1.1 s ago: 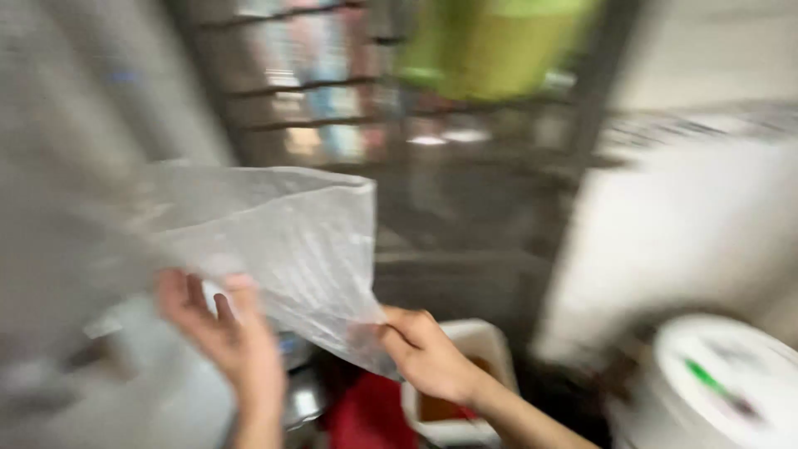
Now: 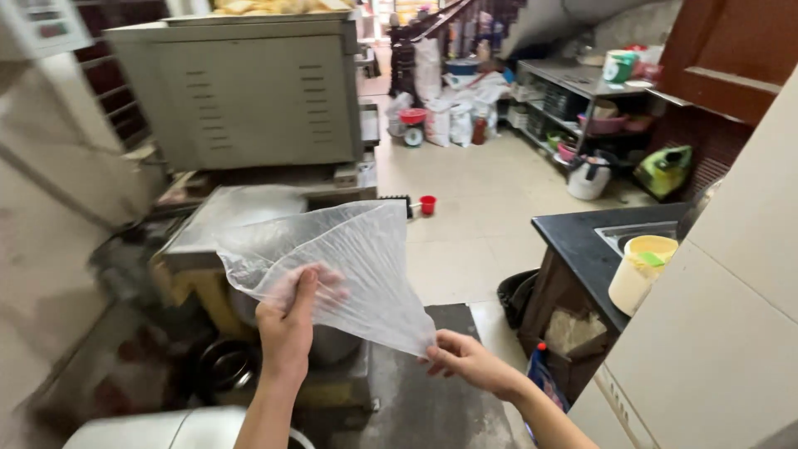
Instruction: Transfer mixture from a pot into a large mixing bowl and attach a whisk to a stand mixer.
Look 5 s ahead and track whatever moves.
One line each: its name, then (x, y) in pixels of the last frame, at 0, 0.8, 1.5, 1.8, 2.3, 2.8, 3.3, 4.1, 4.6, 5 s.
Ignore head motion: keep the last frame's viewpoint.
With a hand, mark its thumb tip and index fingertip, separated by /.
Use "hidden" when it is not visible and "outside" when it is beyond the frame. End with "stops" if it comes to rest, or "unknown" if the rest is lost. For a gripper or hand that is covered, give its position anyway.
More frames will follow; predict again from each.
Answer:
clear plastic piping bag: (343, 268) (450, 130) (457, 75) (494, 71) (512, 64) (577, 65) (598, 87) hidden hidden hidden
left hand: (312, 276)/(322, 266) (439, 119)/(444, 122) (442, 66)/(445, 68) (478, 63)/(481, 66) (497, 57)/(495, 63) (551, 50)/(547, 53) (529, 62)/(525, 66) (527, 55)/(522, 52) (509, 69)/(498, 67) (491, 101)/(475, 107)
right hand: (430, 349)/(422, 354) (529, 170)/(522, 183) (474, 101)/(474, 106) (514, 93)/(512, 100) (535, 73)/(533, 75) (592, 72)/(592, 76) (605, 96)/(602, 100) (525, 71)/(525, 75) (493, 68)/(493, 74) (497, 87)/(489, 92)

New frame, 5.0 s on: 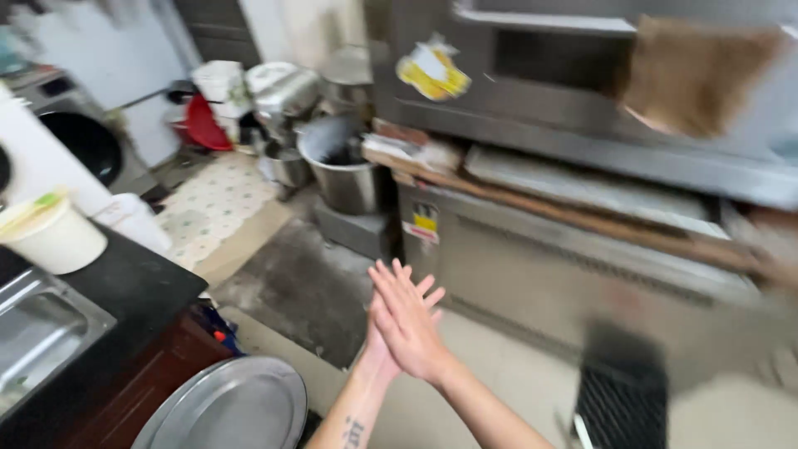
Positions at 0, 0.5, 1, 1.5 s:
left hand: (380, 287)/(408, 265) (181, 212)/(183, 212) (173, 128)/(163, 127) (200, 68)/(200, 69)
right hand: (393, 305)/(385, 268) (306, 169)/(305, 174) (309, 104)/(306, 111) (299, 83)/(296, 91)

